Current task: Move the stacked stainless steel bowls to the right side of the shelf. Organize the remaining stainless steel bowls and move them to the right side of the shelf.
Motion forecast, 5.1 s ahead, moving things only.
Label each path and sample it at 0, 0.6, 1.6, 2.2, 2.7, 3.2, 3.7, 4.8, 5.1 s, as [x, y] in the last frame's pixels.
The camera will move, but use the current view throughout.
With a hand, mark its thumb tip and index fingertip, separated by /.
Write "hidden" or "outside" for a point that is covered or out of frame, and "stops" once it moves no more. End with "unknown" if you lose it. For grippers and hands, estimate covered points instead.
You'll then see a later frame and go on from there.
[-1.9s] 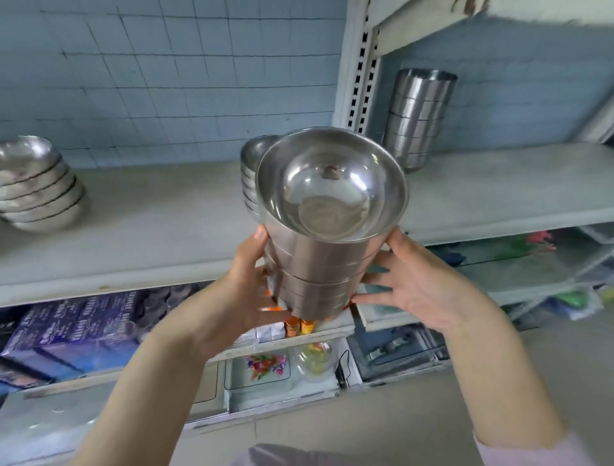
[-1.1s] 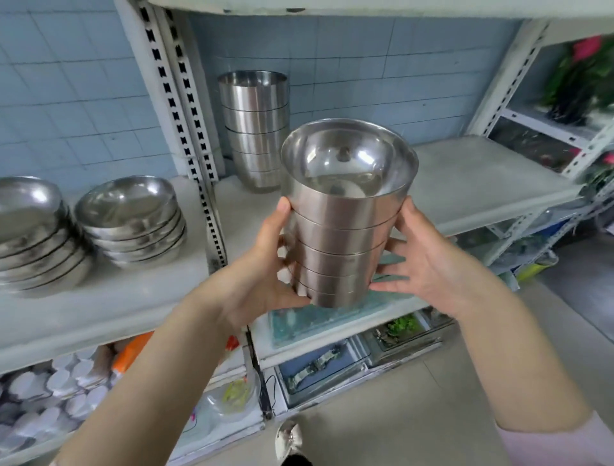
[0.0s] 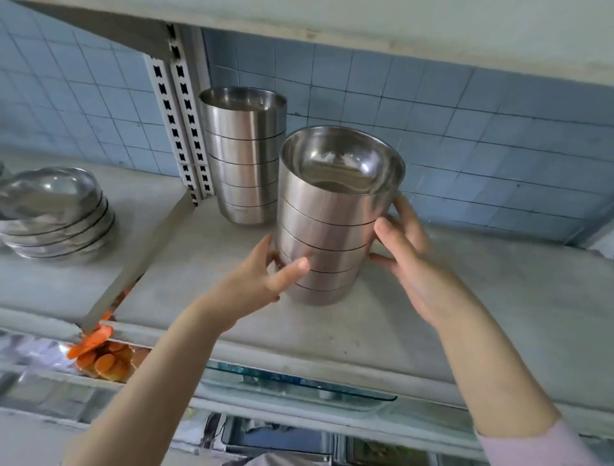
tall stack of deep steel bowls: [333, 213] [338, 176] [344, 165] [339, 170] stops
left hand: [314, 259]/[300, 236] [328, 239]/[304, 202] [324, 229]/[291, 200] [200, 279]/[210, 255] outside outside outside outside outside
right hand: [369, 222]/[373, 187] [336, 190]/[377, 138] [347, 139]/[395, 116] [293, 268]/[309, 239] [121, 333]/[139, 292] outside outside outside outside

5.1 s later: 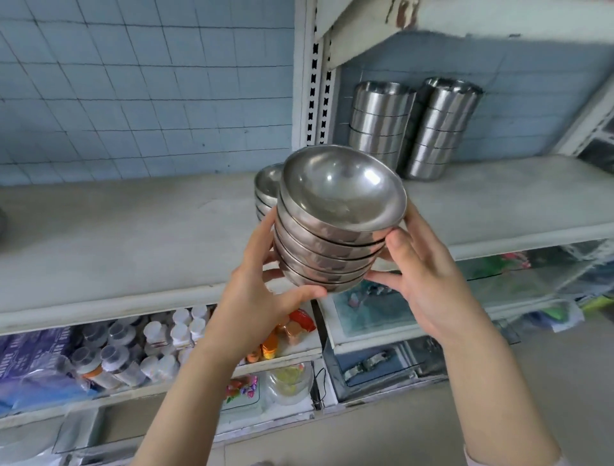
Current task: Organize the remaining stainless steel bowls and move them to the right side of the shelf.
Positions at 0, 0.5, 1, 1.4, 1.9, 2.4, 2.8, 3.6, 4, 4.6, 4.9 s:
stack of five shallow steel bowls: [336, 217] outside [592, 187] [548, 167] [503, 146] [490, 139] stops
left hand: [328, 293]/[287, 208] [597, 331]/[537, 237] [584, 242]/[532, 190] [543, 209]/[508, 172] [504, 179]/[464, 159] [495, 172]/[456, 154] [494, 170]/[460, 146] [509, 262]/[486, 247] outside [32, 440]/outside outside
right hand: [388, 233]/[386, 184] outside outside [572, 184]/[567, 154] [523, 162]/[516, 140] [511, 153]/[497, 133] [515, 148]/[493, 134] [516, 212]/[501, 197] [442, 334]/[418, 297] [104, 266]/[81, 231] outside

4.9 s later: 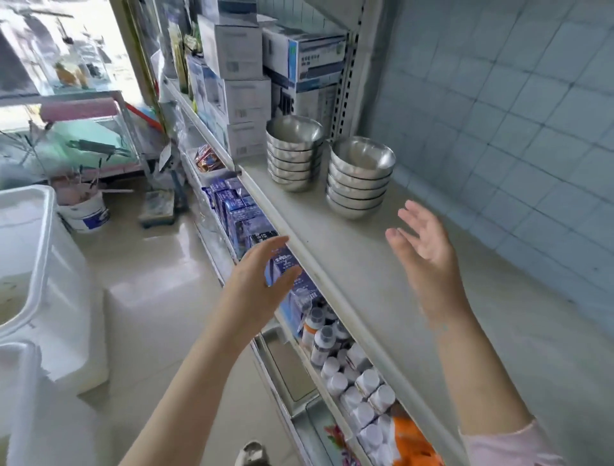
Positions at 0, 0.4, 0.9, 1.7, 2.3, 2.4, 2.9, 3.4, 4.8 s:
left hand: [298, 267]/[289, 234] [346, 207]/[330, 179] [338, 198]/[350, 171] outside unknown
right hand: [386, 232]/[402, 200] [372, 169]/[399, 164] [372, 162]/[391, 168] unknown

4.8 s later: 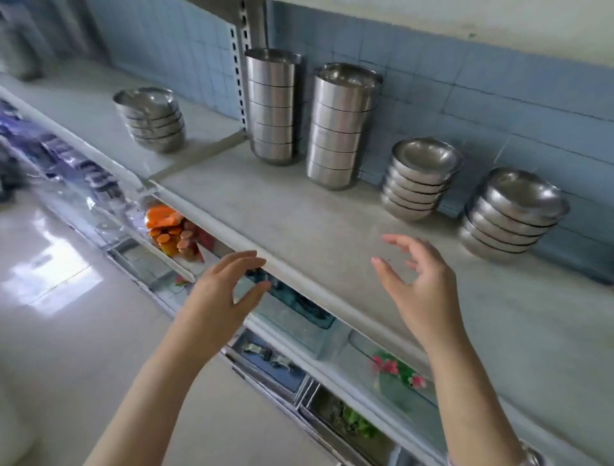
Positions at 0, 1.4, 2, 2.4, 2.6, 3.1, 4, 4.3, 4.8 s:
stack of five shallow steel bowls: [17, 53] [17, 53] [17, 53] [15, 52] [18, 54] outside outside [24, 196] [269, 324]
left hand: [270, 284]/[269, 263] outside outside outside outside outside outside/[45, 126] [25, 201]/[110, 205] [228, 321]/[306, 283]
right hand: [376, 261]/[380, 242] outside outside outside/[7, 27] outside/[9, 31] outside outside outside/[27, 247] [249, 399]/[360, 402]

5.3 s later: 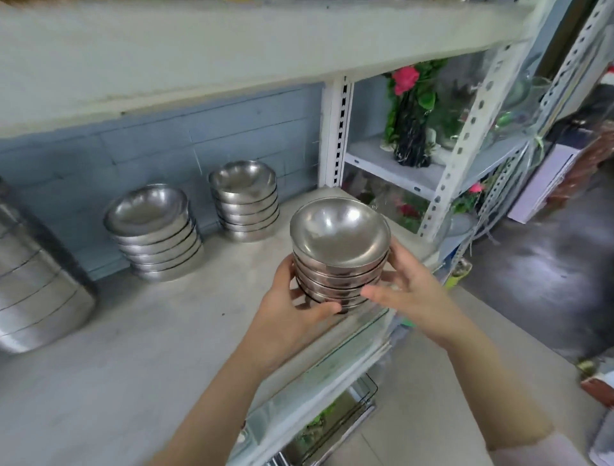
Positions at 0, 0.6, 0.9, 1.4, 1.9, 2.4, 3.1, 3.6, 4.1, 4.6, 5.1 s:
stack of five shallow steel bowls: [339, 254] [322, 185] [310, 177] stops
stack of four shallow steel bowls: outside outside outside outside outside outside outside outside outside outside [193, 392]
left hand: [342, 305]/[311, 253] [332, 223]/[306, 199] [326, 210]/[290, 193] [325, 208]/[279, 195] [274, 317]/[258, 305] unknown
right hand: [357, 290]/[372, 222] [343, 204]/[339, 162] [330, 194]/[321, 169] [335, 188]/[324, 163] [315, 250]/[309, 232] outside unknown

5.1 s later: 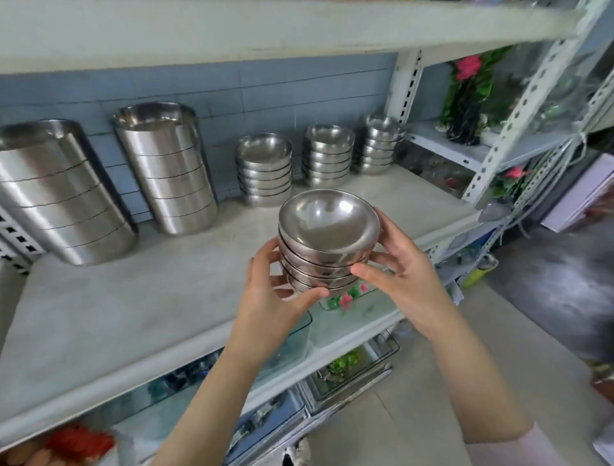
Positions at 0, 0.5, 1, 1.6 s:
stack of four shallow steel bowls: [325, 242] [385, 196] [410, 176] [408, 170]
left hand: [328, 289]/[286, 236] [386, 228]/[352, 190] [422, 203]/[387, 180] [423, 194]/[385, 176]
right hand: [350, 270]/[368, 205] [402, 208]/[416, 168] [440, 182]/[435, 148] [442, 172]/[427, 149]

